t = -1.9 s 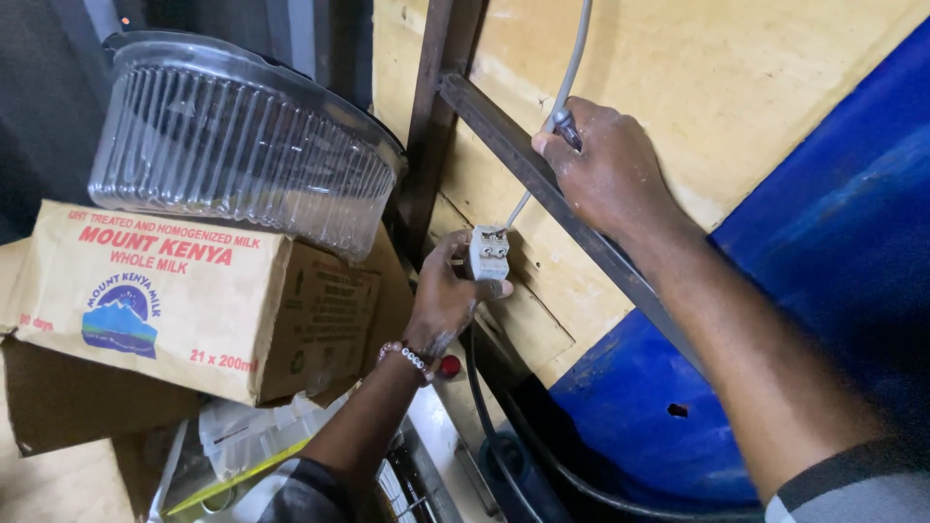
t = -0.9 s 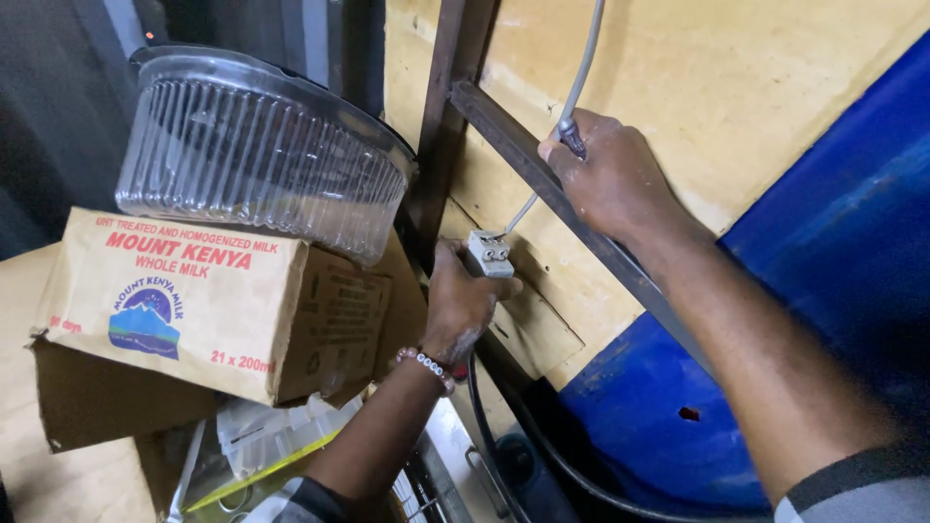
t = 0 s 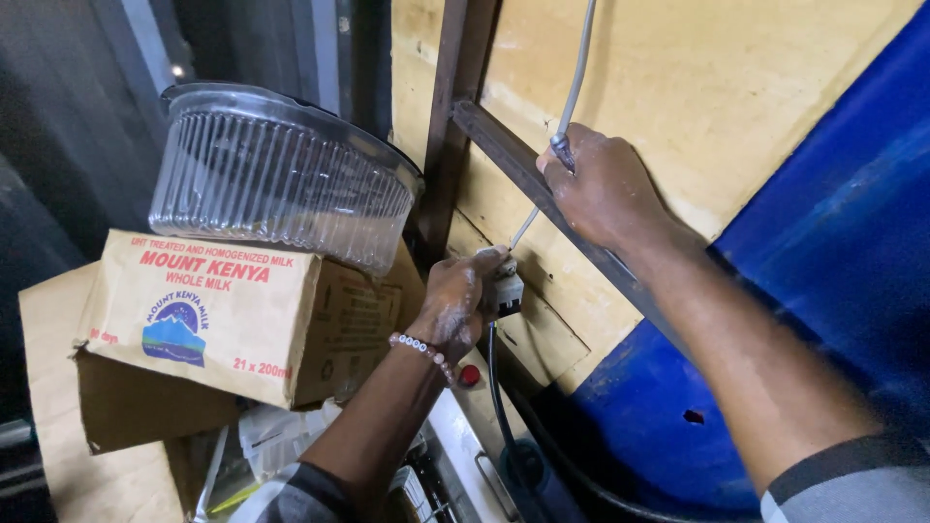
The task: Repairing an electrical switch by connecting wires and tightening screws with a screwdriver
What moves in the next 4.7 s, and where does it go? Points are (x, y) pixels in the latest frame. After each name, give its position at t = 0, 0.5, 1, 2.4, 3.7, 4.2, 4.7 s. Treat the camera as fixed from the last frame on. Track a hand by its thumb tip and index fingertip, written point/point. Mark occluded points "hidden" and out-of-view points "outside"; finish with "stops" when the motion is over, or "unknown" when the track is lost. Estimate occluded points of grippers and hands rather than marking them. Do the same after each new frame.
small tester screwdriver: (562, 153) (562, 156) (574, 139) (545, 311) (538, 304) (541, 305) (534, 300)
left hand: (518, 243)/(503, 263) (514, 244)/(498, 268) (512, 254)/(503, 272) (504, 251)/(483, 273) (500, 250)/(480, 272) stops
right hand: (551, 162)/(559, 166) (551, 164)/(563, 167) (537, 122)/(587, 137) (537, 318)/(556, 326) (535, 315)/(558, 304) (541, 324)/(557, 307) (540, 321)/(558, 308)

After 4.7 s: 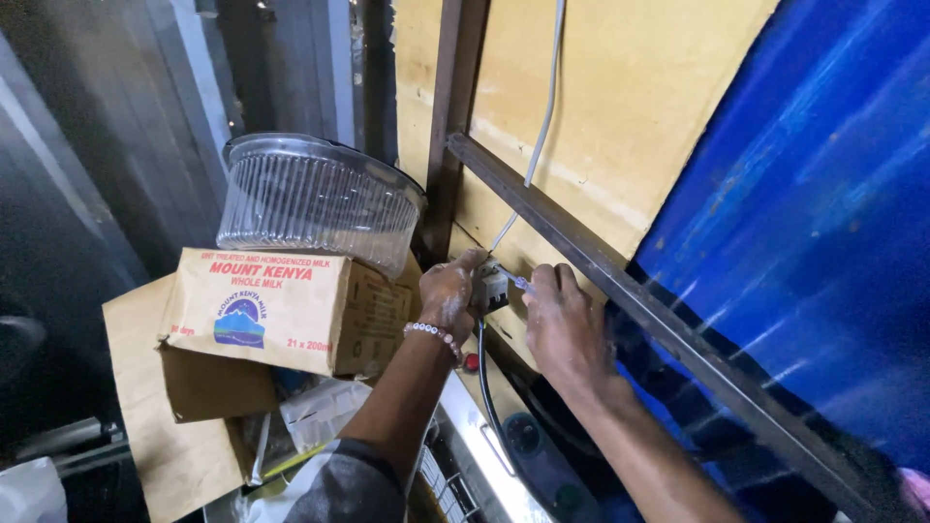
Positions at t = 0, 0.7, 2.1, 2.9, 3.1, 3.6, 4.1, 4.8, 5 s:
left hand: (488, 247)/(474, 266) (490, 250)/(476, 266) (502, 251)/(484, 266) (503, 249)/(477, 270) (499, 250)/(475, 270) (499, 252)/(477, 271) (501, 248)/(477, 270) (485, 260)/(485, 274) (488, 284)/(480, 273)
right hand: (525, 298)/(537, 287) (537, 279)/(541, 303) (521, 298)/(527, 300) (510, 300)/(519, 302) (510, 290)/(524, 310) (507, 292)/(526, 296) (502, 297)/(516, 296) (513, 307)/(522, 293) (511, 304)/(526, 295)

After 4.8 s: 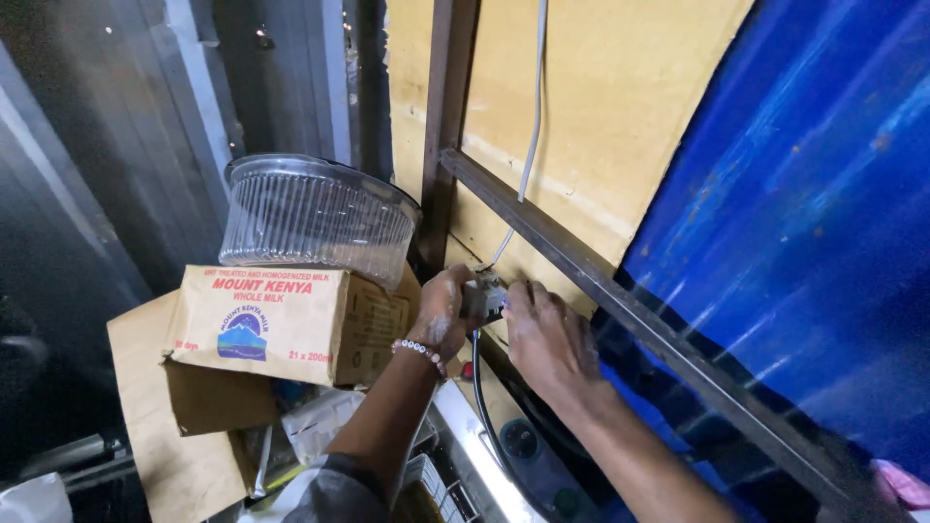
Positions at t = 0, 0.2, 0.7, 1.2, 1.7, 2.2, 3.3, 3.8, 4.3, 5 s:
white circuit breaker switch: (487, 296) (484, 287) (486, 290) (482, 286) (484, 288) (485, 290) (492, 292) (499, 290) (501, 283) (505, 291)
small tester screwdriver: (508, 299) (510, 299) (515, 298) (519, 301) (515, 297) (512, 294) (518, 298) (572, 226) (576, 234) (578, 232)
left hand: (478, 269)/(480, 283) (482, 293)/(475, 282) (490, 304)/(474, 278) (496, 307)/(478, 279) (493, 317)/(470, 282) (491, 312)/(471, 284) (496, 313)/(473, 288) (506, 321)/(478, 289) (491, 317)/(494, 294) (481, 313)/(473, 306)
right hand: (506, 315)/(515, 301) (505, 311)/(519, 302) (515, 303)/(527, 311) (517, 312)/(526, 309) (514, 311)/(528, 307) (516, 294)/(529, 306) (521, 302)/(532, 315) (569, 228)/(581, 239) (582, 238)/(584, 242) (579, 236)/(584, 244)

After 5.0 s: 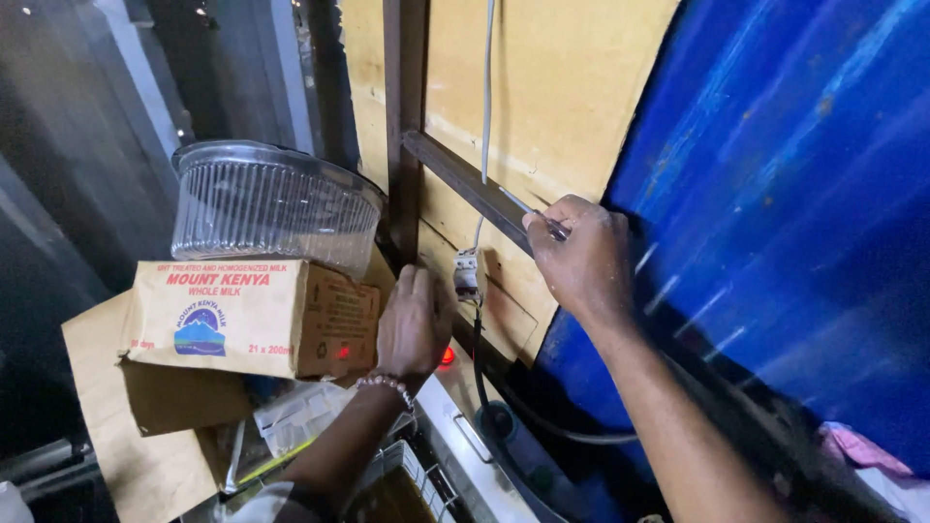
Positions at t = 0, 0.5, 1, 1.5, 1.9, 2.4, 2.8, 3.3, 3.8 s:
left hand: (446, 301)/(438, 294) (497, 409)/(495, 427) (517, 407)/(506, 410) (511, 421)/(499, 424) (509, 412)/(501, 412) (507, 410)/(500, 420) (507, 414)/(498, 422) (504, 424)/(494, 430) (512, 413)/(511, 416)

